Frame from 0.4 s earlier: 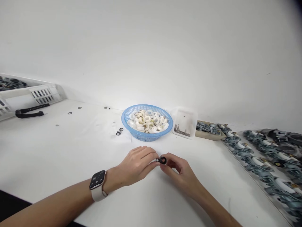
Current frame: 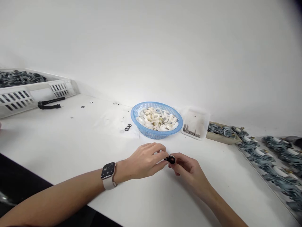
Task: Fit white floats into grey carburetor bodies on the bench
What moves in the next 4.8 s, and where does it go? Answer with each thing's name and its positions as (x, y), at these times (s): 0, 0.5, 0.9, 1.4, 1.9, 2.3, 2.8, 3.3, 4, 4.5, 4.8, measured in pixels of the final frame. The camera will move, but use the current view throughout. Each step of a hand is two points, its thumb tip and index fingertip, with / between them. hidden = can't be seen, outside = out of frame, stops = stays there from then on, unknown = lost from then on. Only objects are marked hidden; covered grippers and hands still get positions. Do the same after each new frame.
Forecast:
right hand: (171, 161)/(167, 162) (171, 162)/(170, 170) (171, 164)/(172, 174) (171, 163)/(171, 173) (172, 162)/(170, 168) (174, 164)/(167, 158) (176, 163)/(168, 156) (176, 163)/(169, 159) stops

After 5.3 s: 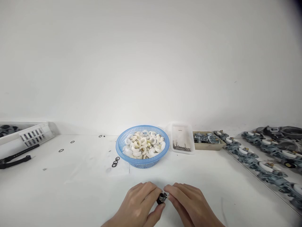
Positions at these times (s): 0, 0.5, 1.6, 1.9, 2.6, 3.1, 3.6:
small black plastic fitting: (161, 198) (161, 198) (159, 195) (159, 194) (160, 202) (161, 201) (162, 205)
left hand: (161, 202)/(164, 197) (161, 201)/(163, 197) (160, 200)/(162, 194) (160, 199)/(162, 190) (160, 202)/(164, 200) (160, 202)/(162, 197) (162, 205)/(162, 202)
right hand: (172, 195)/(165, 194) (171, 195)/(165, 194) (170, 196)/(165, 194) (167, 200)/(162, 191) (165, 206)/(165, 203) (167, 204)/(162, 200) (170, 206)/(164, 207)

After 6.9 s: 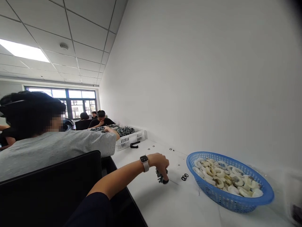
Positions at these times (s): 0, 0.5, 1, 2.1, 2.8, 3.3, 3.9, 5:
grey carburetor body: (162, 177) outside outside outside outside (214, 226) outside outside
white plastic float: hidden hidden hidden (231, 176) (226, 226) (213, 218) outside (214, 223)
left hand: (169, 178)/(166, 170) outside outside outside outside/(224, 225) outside/(221, 218) outside outside/(219, 224)

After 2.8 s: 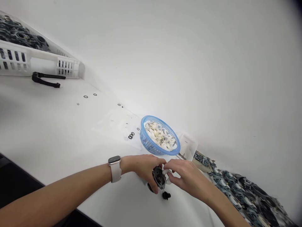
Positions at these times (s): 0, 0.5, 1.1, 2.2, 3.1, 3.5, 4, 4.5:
grey carburetor body: (158, 178) (157, 176) (160, 178) (166, 179) (169, 181) stops
white plastic float: (166, 174) (159, 172) (159, 174) (164, 173) (170, 175) stops
thin metal hinge pin: hidden hidden hidden (184, 153) (164, 171) (164, 171) (163, 174) (164, 175)
left hand: (158, 196)/(163, 173) (157, 193)/(162, 168) (163, 199)/(151, 174) (159, 187)/(159, 172) (159, 183)/(161, 176) (162, 185)/(162, 177) (161, 184)/(163, 177) (159, 182)/(163, 176)
right hand: (171, 172)/(164, 173) (166, 167)/(157, 168) (184, 152)/(183, 153) (184, 152)/(182, 152) (166, 171)/(164, 171) (166, 170)/(164, 170) (164, 181)/(162, 170) (165, 181)/(163, 171)

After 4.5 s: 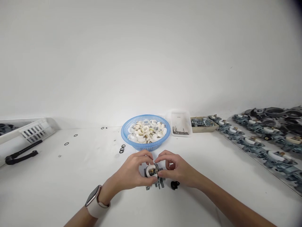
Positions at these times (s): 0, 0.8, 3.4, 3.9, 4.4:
grey carburetor body: (154, 176) (154, 176) outside stops
white plastic float: (151, 171) (151, 171) outside outside hidden
right hand: (159, 175)/(154, 165) (159, 174)/(155, 168) outside unknown

